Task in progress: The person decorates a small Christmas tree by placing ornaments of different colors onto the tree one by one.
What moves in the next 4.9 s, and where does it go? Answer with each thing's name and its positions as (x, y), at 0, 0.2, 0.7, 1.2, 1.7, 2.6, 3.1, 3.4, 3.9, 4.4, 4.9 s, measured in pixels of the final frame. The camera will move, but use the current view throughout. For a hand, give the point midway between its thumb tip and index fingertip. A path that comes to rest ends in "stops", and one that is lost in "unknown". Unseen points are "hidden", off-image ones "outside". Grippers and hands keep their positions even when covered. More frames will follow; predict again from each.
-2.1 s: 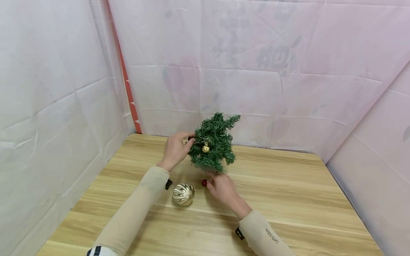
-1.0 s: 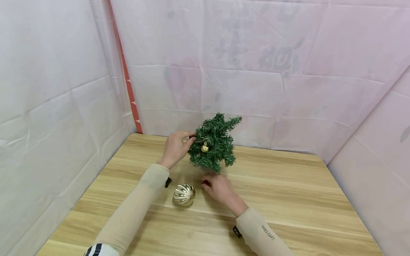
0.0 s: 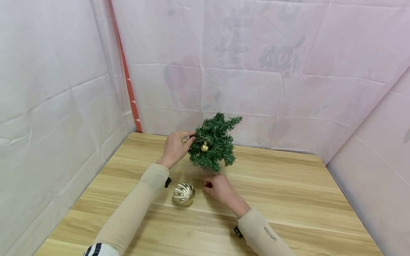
small red ball ornament: (209, 185) (209, 186) (211, 186) (212, 182) (214, 178) (219, 163) (222, 157) (225, 156) (224, 160) (223, 162) (223, 163)
left hand: (199, 136) (199, 136) (199, 135) (199, 135) (205, 139) (216, 155) (219, 159) (218, 158) (218, 153) stops
right hand: (207, 188) (208, 191) (209, 189) (210, 186) (211, 181) (220, 164) (224, 159) (226, 157) (226, 160) (225, 162) (225, 164)

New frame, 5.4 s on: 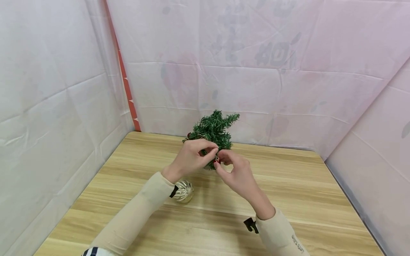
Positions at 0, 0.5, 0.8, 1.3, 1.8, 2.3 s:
right hand: (220, 160) (222, 156) (222, 155) (226, 154) stops

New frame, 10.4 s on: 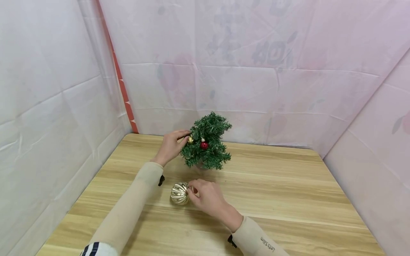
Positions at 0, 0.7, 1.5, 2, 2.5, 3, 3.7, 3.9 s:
large ribbed gold ornament: (181, 194) (184, 196) (184, 194) (183, 196) (184, 197) (190, 192) (204, 176) (207, 171)

